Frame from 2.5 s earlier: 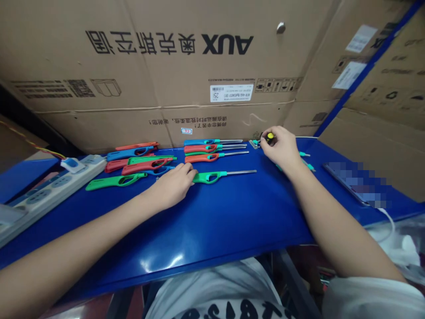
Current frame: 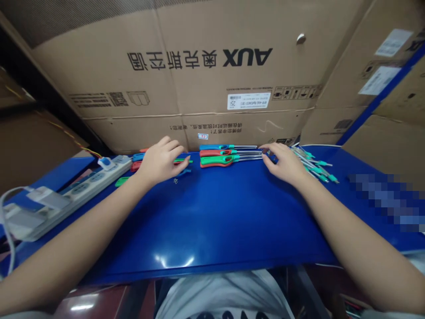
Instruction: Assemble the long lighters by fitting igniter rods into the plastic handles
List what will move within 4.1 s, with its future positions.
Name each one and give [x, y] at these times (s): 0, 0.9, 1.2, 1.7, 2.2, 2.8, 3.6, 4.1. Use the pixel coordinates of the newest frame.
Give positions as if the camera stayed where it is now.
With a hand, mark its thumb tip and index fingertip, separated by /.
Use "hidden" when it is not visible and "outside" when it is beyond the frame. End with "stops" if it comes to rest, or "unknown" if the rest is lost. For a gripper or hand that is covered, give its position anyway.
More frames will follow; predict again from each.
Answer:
red handle cover half: hidden [211, 190] [215, 188] [220, 189] [220, 189] [222, 187] [210, 184] [210, 184]
red handle body half: hidden [212, 194] [216, 191] [222, 193] [222, 193] [217, 191] [226, 206] [226, 203]
left hand: [188, 158]/[184, 156] [211, 197]/[214, 190] [207, 196]/[209, 184] [214, 197]/[211, 188] [213, 198]/[211, 188] [211, 195]/[209, 188] [223, 220]/[227, 199] [217, 208]/[220, 202]
right hand: [263, 156]/[258, 151] [231, 196]/[226, 189] [235, 193]/[236, 191] [238, 200]/[240, 193] [241, 196]/[239, 194] [241, 180]/[241, 184] [278, 151]/[275, 150] [288, 165]/[289, 163]

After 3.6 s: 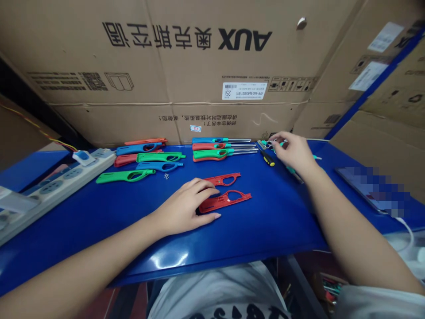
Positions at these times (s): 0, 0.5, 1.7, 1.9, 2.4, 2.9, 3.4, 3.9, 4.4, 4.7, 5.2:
red handle body half: [222, 201] [222, 198] [220, 197] [216, 196] [203, 196] stops
metal igniter rod with teal collar and wires: hidden [288, 151] [289, 142] [282, 136] [245, 159] [235, 171] [232, 174] [232, 190] [230, 191] [229, 194] [228, 194]
left hand: [219, 216]/[222, 194] [213, 204]/[215, 198] [211, 203]/[212, 197] [207, 202]/[208, 198] [190, 203]/[192, 198] [206, 188]/[206, 172] [204, 186]/[205, 185] [204, 185]/[202, 189] [201, 186]/[204, 186] [200, 190]/[202, 191] [199, 193]/[202, 194]
right hand: [274, 144]/[270, 143] [281, 159]/[282, 157] [288, 146]/[288, 144] [280, 141]/[282, 141] [246, 166]/[246, 163] [237, 179]/[226, 169] [235, 180]/[223, 171] [235, 193]/[231, 193] [232, 193]/[232, 192] [232, 195]/[232, 196] [231, 196]/[232, 196]

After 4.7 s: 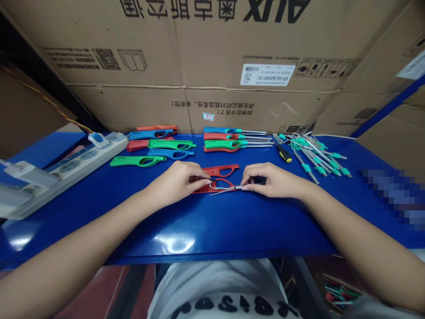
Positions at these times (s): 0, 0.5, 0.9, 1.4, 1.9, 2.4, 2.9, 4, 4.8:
left hand: [211, 181]/[213, 182] [209, 184]/[212, 185] [209, 185]/[211, 186] [209, 186]/[212, 188] [208, 187]/[205, 190] [206, 193]/[209, 188] [221, 197]/[226, 187] [218, 196]/[226, 187] [217, 197]/[225, 195]
right hand: [244, 189]/[243, 190] [242, 190]/[243, 190] [243, 186]/[245, 190] [243, 185]/[243, 189] [243, 185]/[243, 188] [242, 189]/[241, 187] [233, 187]/[232, 190] [234, 199]/[229, 200] [237, 190]/[234, 178]

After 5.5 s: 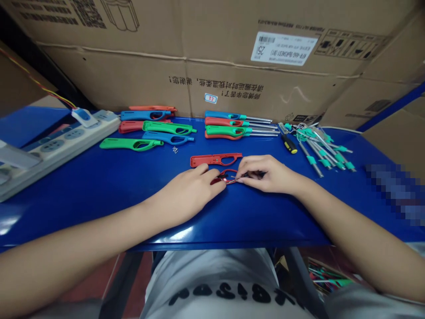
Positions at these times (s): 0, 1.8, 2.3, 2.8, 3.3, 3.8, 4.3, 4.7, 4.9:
metal igniter rod with teal collar and wires: [244, 177] [244, 178] [246, 177] [260, 175] stops
teal plastic trigger: hidden hidden hidden hidden hidden [304, 119] [256, 155] [253, 157] [246, 160]
left hand: [212, 190]/[223, 185] [214, 189]/[226, 185] [215, 188]/[227, 184] [214, 184]/[228, 181] [219, 182]/[224, 181] [216, 182]/[226, 177] [221, 181]/[228, 173] stops
right hand: [241, 181]/[237, 182] [240, 184]/[232, 184] [240, 184]/[234, 184] [285, 136]/[277, 127] [307, 134]/[310, 131] [299, 120]/[303, 120] [253, 163]/[252, 154] [257, 162]/[261, 161] [252, 164]/[254, 160]

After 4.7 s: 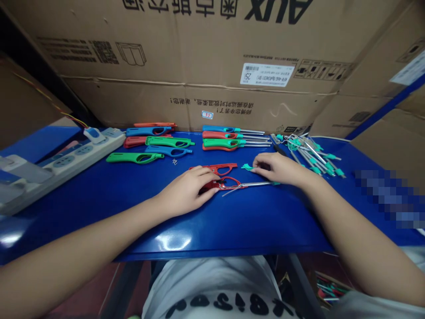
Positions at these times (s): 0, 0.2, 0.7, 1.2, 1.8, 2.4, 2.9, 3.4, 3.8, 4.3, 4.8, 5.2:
teal plastic trigger: [247, 167] [241, 169] [228, 182] [226, 182] [225, 183] [225, 183] [226, 184] stops
left hand: [219, 189]/[224, 181] [218, 189]/[224, 182] [217, 189]/[221, 184] [220, 189]/[220, 183] [222, 190]/[221, 184] [221, 190]/[220, 183] [223, 190]/[223, 183] [222, 191]/[224, 182] [216, 192]/[230, 187] [220, 192]/[223, 190] stops
right hand: [251, 172]/[255, 170] [247, 173]/[248, 169] [238, 183]/[237, 185] [235, 183]/[234, 187] [235, 186]/[234, 190] [236, 186]/[236, 191] [235, 186]/[233, 189] [236, 188]/[236, 193] [233, 188]/[234, 184] [234, 187]/[229, 185] [235, 186]/[230, 188] [234, 183]/[231, 179]

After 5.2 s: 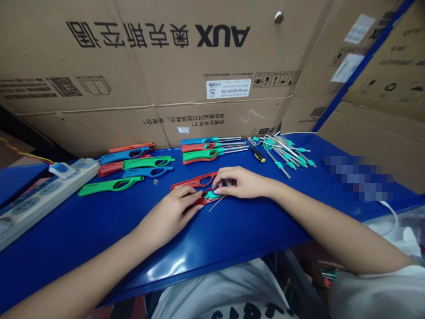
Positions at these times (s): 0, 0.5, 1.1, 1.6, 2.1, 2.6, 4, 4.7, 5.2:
small teal and metal switch piece: hidden hidden hidden hidden hidden [269, 141] [215, 193] [210, 193] [208, 192]
left hand: [202, 204]/[207, 199] [198, 206]/[204, 200] [194, 205]/[195, 197] [199, 206]/[202, 200] [199, 207]/[202, 200] [201, 207]/[206, 198] [202, 192]/[202, 185] [208, 196]/[209, 196] [203, 189]/[205, 195]
right hand: [215, 193]/[213, 190] [275, 148]/[274, 147] [268, 139]/[264, 136] [257, 145]/[252, 147] [256, 147]/[256, 147] [260, 141]/[261, 142] [216, 194]/[221, 195] [210, 196]/[216, 199] [212, 196]/[210, 201]

